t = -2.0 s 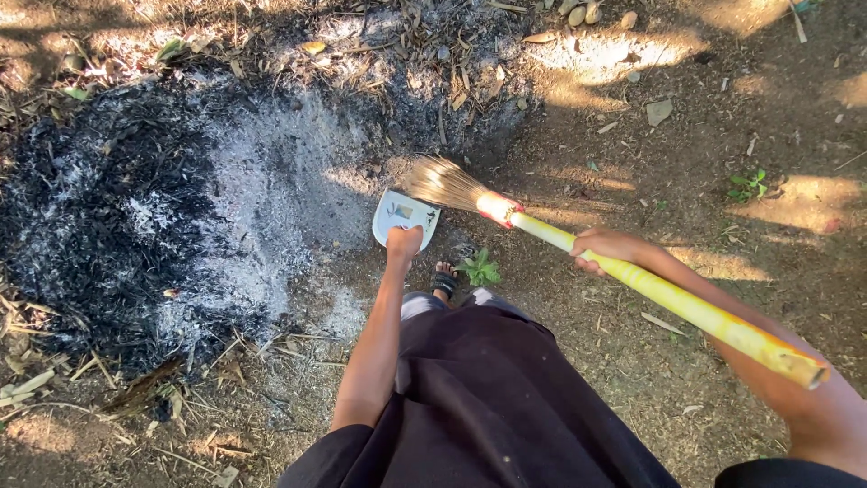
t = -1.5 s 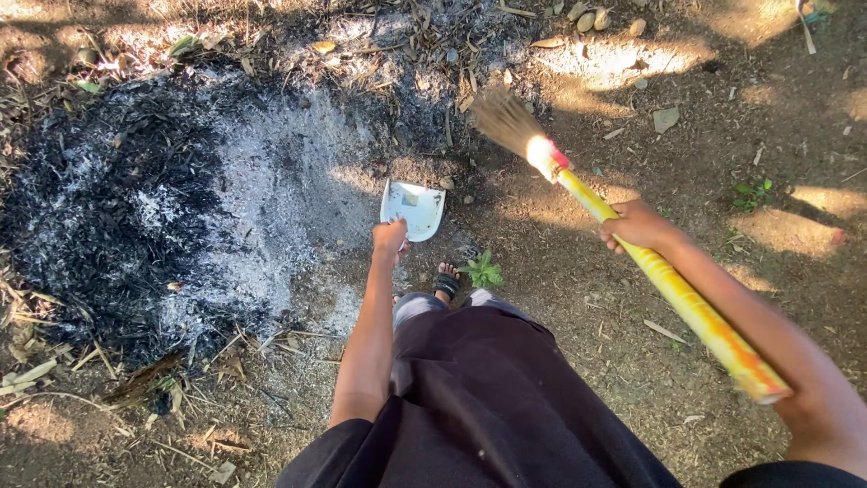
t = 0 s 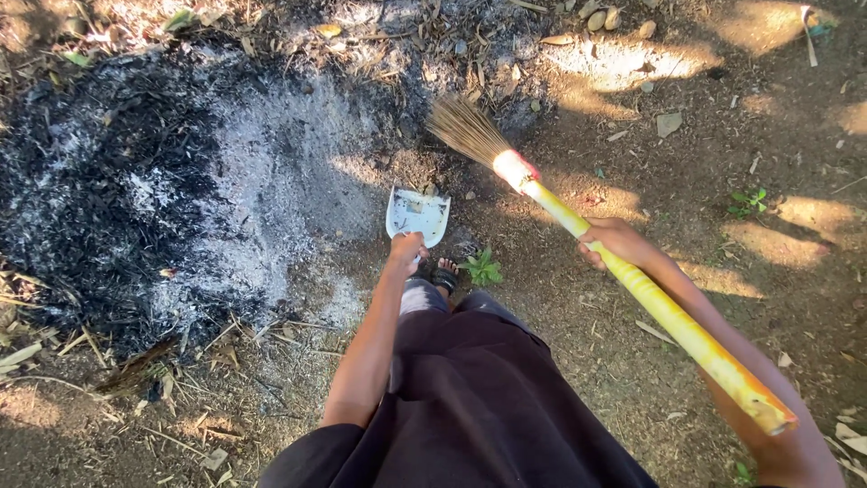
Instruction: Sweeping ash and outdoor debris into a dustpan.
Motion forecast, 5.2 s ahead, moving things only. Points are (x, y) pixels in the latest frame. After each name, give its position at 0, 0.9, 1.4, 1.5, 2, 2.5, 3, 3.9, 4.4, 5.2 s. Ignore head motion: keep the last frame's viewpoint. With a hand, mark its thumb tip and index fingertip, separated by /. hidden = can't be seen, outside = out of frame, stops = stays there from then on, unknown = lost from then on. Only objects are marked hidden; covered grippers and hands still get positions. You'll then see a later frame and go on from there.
broom with yellow bamboo handle: (596, 244) (570, 73) (609, 65) (606, 68) (609, 87) (644, 94) (668, 95) outside outside outside
white long-handled dustpan: (417, 218) (432, 216) (482, 234) (493, 244) (501, 236) (504, 226) (502, 204) (479, 189) (471, 170) (472, 165)
left hand: (423, 237)/(420, 233) (442, 225)/(440, 224) (493, 241)/(489, 240) (501, 243)/(496, 243) (507, 217)/(502, 219) (514, 214)/(512, 213) (500, 175)/(504, 176) (484, 181)/(482, 183) (487, 167)/(486, 168) (459, 159)/(454, 163)
right hand: (581, 238)/(569, 228) (544, 95)/(541, 88) (581, 88)/(581, 86) (580, 90)/(581, 89) (583, 110)/(585, 108) (611, 115)/(610, 106) (642, 103)/(638, 105) outside outside outside

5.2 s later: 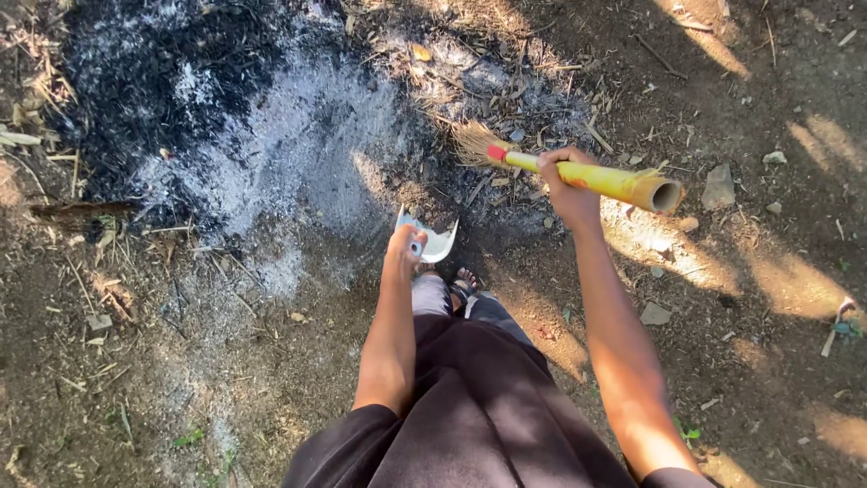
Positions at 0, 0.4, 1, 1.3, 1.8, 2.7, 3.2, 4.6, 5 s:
broom with yellow bamboo handle: (562, 171) (562, 182) (546, 173) (547, 173) (546, 70) (567, 38) (572, 20) (540, 32) (578, 2)
white long-handled dustpan: (425, 240) (425, 235) (417, 194) (409, 182) (408, 175) (422, 171) (426, 146) (411, 149) (408, 147)
left hand: (417, 228)/(413, 229) (417, 220)/(411, 220) (423, 195)/(423, 199) (420, 181)/(419, 185) (424, 183)/(426, 188) (420, 176)/(423, 177) (422, 153)/(425, 156) (413, 168)/(414, 175) (416, 153)/(416, 155)
right hand: (540, 163)/(542, 166) (538, 177)/(553, 162) (542, 156)/(526, 160) (524, 153)/(515, 156) (516, 64)/(527, 60) (535, 14)/(544, 32) (536, 15)/(544, 27) (505, 35)/(518, 44) outside/(566, 8)

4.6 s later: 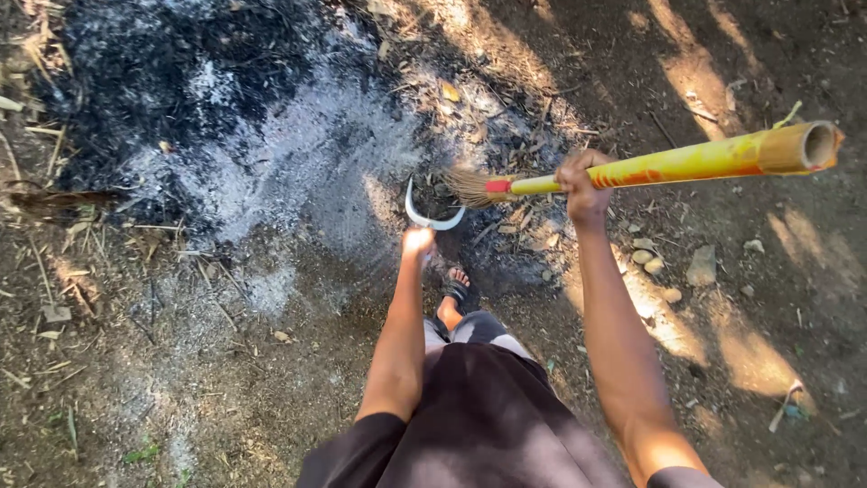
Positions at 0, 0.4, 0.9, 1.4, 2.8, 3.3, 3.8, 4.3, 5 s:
broom with yellow bamboo handle: (607, 175) (654, 168) (568, 134) (581, 205) (455, 128) (164, 238) outside outside outside
white long-handled dustpan: (433, 211) (431, 209) (433, 204) (430, 208) (371, 232) (214, 295) (69, 431) outside outside
left hand: (433, 230)/(432, 238) (438, 217)/(438, 218) (433, 215)/(435, 218) (427, 219)/(429, 222) (360, 310)/(366, 317) (265, 357)/(271, 360) (160, 432)/(165, 435) outside outside
right hand: (571, 167)/(582, 179) (633, 153)/(640, 169) (534, 122)/(541, 139) (539, 199)/(550, 210) (429, 136)/(438, 147) (159, 262)/(174, 263) outside outside outside

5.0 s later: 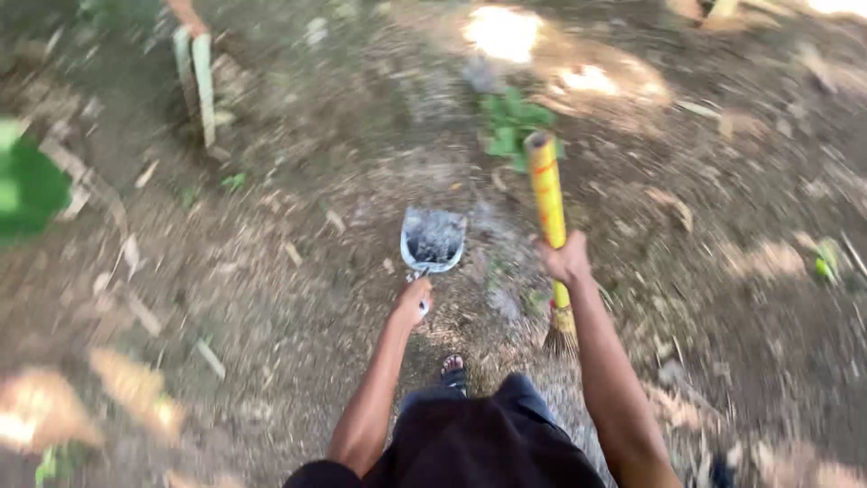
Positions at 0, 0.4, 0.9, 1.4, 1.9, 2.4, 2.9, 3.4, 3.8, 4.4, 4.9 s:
broom with yellow bamboo handle: (554, 241) (516, 115) (466, 24) outside outside outside outside outside outside outside outside
white long-handled dustpan: (432, 241) (404, 177) (390, 93) (346, 11) outside outside outside outside outside outside outside
left hand: (430, 289)/(426, 296) (408, 215)/(411, 217) (392, 120)/(392, 122) (368, 33)/(369, 35) outside outside outside outside outside outside outside
right hand: (538, 246)/(548, 252) (497, 118)/(511, 127) (442, 24)/(456, 32) outside outside outside outside outside outside outside outside

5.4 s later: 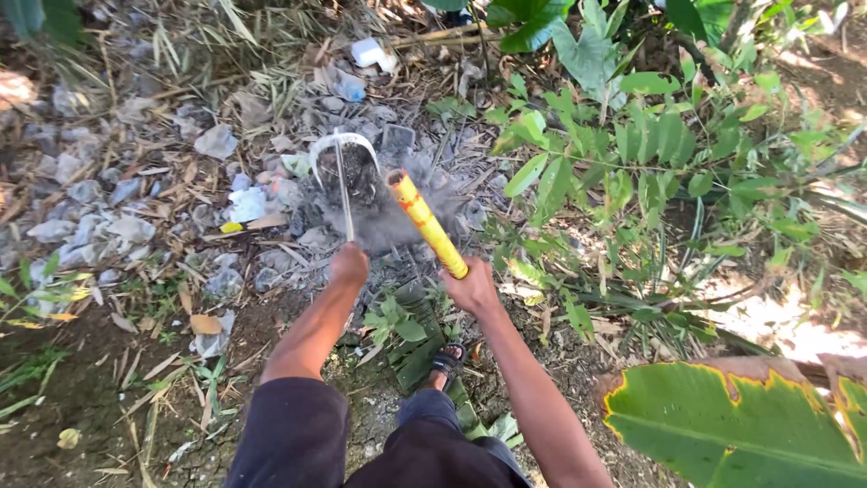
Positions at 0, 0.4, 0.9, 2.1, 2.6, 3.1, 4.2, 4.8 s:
broom with yellow bamboo handle: (457, 267) (453, 245) (489, 296) outside outside outside outside outside
white long-handled dustpan: (344, 171) (353, 130) (348, 151) outside outside outside outside outside
left hand: (363, 256)/(358, 255) (354, 241)/(348, 238) (407, 277)/(395, 277) outside outside outside outside outside
right hand: (442, 273)/(450, 275) (443, 251)/(452, 252) (471, 298)/(481, 298) outside outside outside outside outside

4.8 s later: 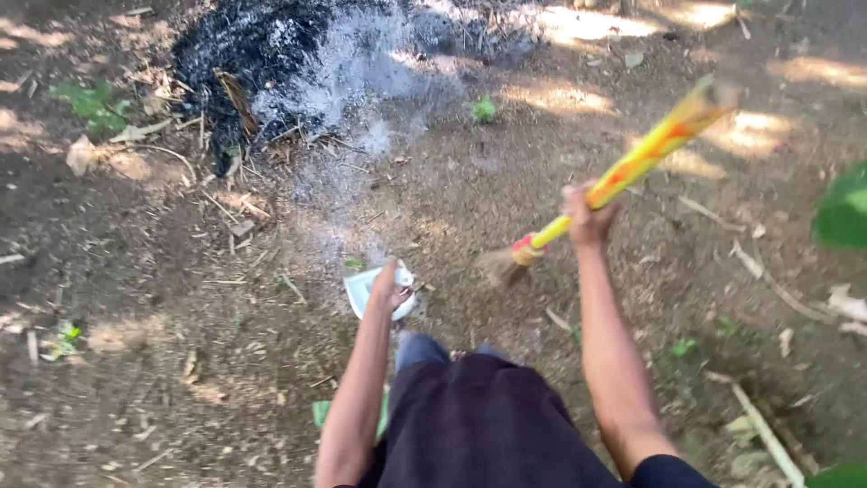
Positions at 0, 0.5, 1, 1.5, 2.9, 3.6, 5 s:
broom with yellow bamboo handle: (596, 198) (532, 78) (539, 29) (534, 1) (539, 15) outside outside
white long-handled dustpan: (378, 291) (385, 175) (410, 90) (438, 36) outside outside outside
left hand: (393, 256)/(397, 259) (374, 161)/(383, 163) (420, 71)/(420, 77) (429, 19)/(433, 26) outside outside outside
right hand: (573, 186)/(580, 193) (515, 71)/(521, 82) (523, 22)/(527, 26) outside/(527, 10) (536, 23)/(546, 29) outside outside

